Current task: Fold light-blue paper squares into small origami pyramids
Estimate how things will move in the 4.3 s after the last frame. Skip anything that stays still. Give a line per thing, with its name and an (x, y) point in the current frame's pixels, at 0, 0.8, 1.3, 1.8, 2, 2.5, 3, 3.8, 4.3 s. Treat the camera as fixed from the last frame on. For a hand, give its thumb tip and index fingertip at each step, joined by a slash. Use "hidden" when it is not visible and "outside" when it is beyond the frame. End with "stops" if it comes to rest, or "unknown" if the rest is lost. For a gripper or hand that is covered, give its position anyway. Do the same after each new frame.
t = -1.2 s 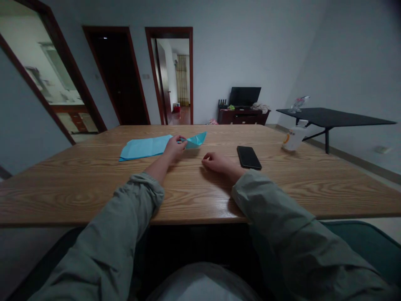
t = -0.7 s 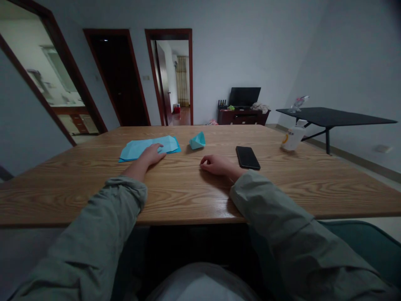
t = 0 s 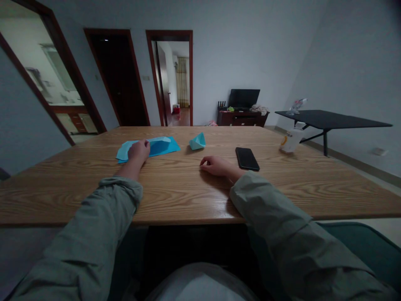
creased light-blue paper sheet: (149, 145) (199, 140) (198, 173) (193, 174) (195, 176) (194, 176) (194, 176) (191, 165) (189, 165)
left hand: (149, 144)/(148, 144) (195, 166)/(194, 166) (182, 176)/(174, 172) (187, 172)/(186, 168) (178, 160)/(175, 159) (181, 163)/(183, 159) (183, 159)/(183, 154) (176, 157)/(179, 156) (176, 159)/(178, 157)

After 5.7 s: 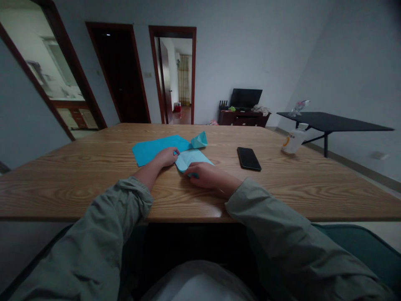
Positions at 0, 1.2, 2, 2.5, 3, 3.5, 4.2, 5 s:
creased light-blue paper sheet: (192, 161) (192, 160) (193, 161) (190, 162) (192, 163) (199, 166) (203, 168) (200, 160)
left hand: (177, 156)/(179, 155) (176, 156)/(179, 155) (176, 156)/(179, 155) (176, 155)/(179, 155) (180, 157)/(184, 154) (187, 181)/(192, 173) (182, 176)/(193, 170) (189, 165)/(185, 169)
right hand: (192, 179)/(183, 177) (196, 177)/(184, 170) (201, 177)/(186, 167) (192, 172)/(186, 166) (192, 174)/(189, 175) (195, 164)/(195, 168) (211, 156)/(211, 153) (215, 165)/(209, 164)

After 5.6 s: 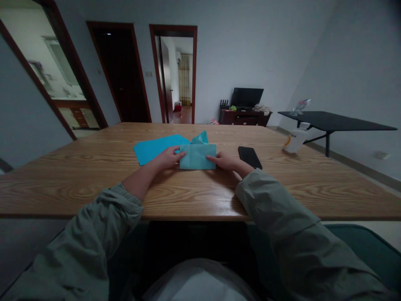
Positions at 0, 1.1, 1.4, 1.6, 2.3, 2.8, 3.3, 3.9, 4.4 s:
left hand: (188, 153)/(187, 154) (195, 164)/(200, 163) (200, 165)/(200, 157) (199, 165)/(193, 155) (200, 169)/(192, 155) (197, 168)/(194, 149) (182, 137)/(185, 139) (204, 154)/(207, 133) (185, 137)/(195, 131)
right hand: (206, 158)/(215, 167) (206, 163)/(208, 160) (206, 163)/(208, 159) (206, 163)/(208, 158) (207, 164)/(210, 162) (207, 163)/(208, 161) (210, 155)/(209, 154) (203, 147)/(205, 136) (210, 140)/(216, 128)

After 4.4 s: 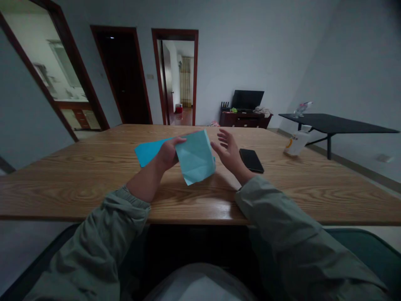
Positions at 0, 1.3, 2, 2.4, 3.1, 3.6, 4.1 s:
creased light-blue paper sheet: (196, 157) (196, 165) (195, 164) (195, 163) (200, 164) (204, 166) (205, 165)
left hand: (187, 140)/(197, 134) (183, 161)/(182, 159) (180, 164)/(182, 157) (181, 164)/(182, 155) (199, 173)/(197, 160) (202, 177)/(206, 166) (202, 177)/(205, 166)
right hand: (212, 144)/(218, 131) (213, 163)/(215, 162) (212, 168)/(212, 167) (215, 168)/(216, 167) (214, 166)/(216, 165) (217, 151)/(219, 148) (213, 153)/(213, 151)

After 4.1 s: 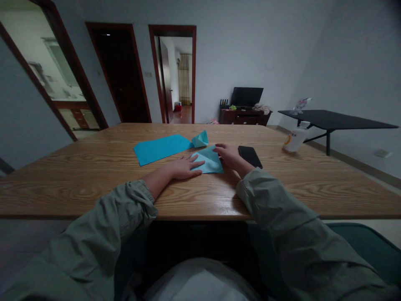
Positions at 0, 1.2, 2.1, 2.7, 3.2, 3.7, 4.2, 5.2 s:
creased light-blue paper sheet: (205, 161) (197, 162) (196, 163) (196, 163) (195, 163) (196, 163) (197, 163) (199, 163)
left hand: (202, 173)/(205, 162) (200, 174)/(201, 159) (188, 168)/(191, 167) (179, 161)/(178, 155) (179, 164)/(177, 162) (181, 163)/(183, 163) (189, 161)/(195, 158) (190, 164)/(193, 158)
right hand: (212, 150)/(212, 147) (204, 170)/(196, 165) (206, 168)/(202, 166) (209, 161)/(203, 159) (209, 163)/(204, 159) (210, 161)/(205, 158) (209, 162)/(204, 159) (214, 160)/(212, 158)

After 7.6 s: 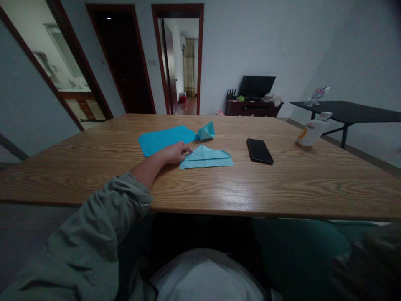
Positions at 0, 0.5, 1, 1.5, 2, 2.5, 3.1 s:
left hand: (185, 155)/(192, 152) (185, 154)/(192, 152) (185, 154)/(191, 153) (193, 147)/(189, 154) (192, 156)/(192, 158) (188, 151)/(191, 153) (193, 150)/(198, 147)

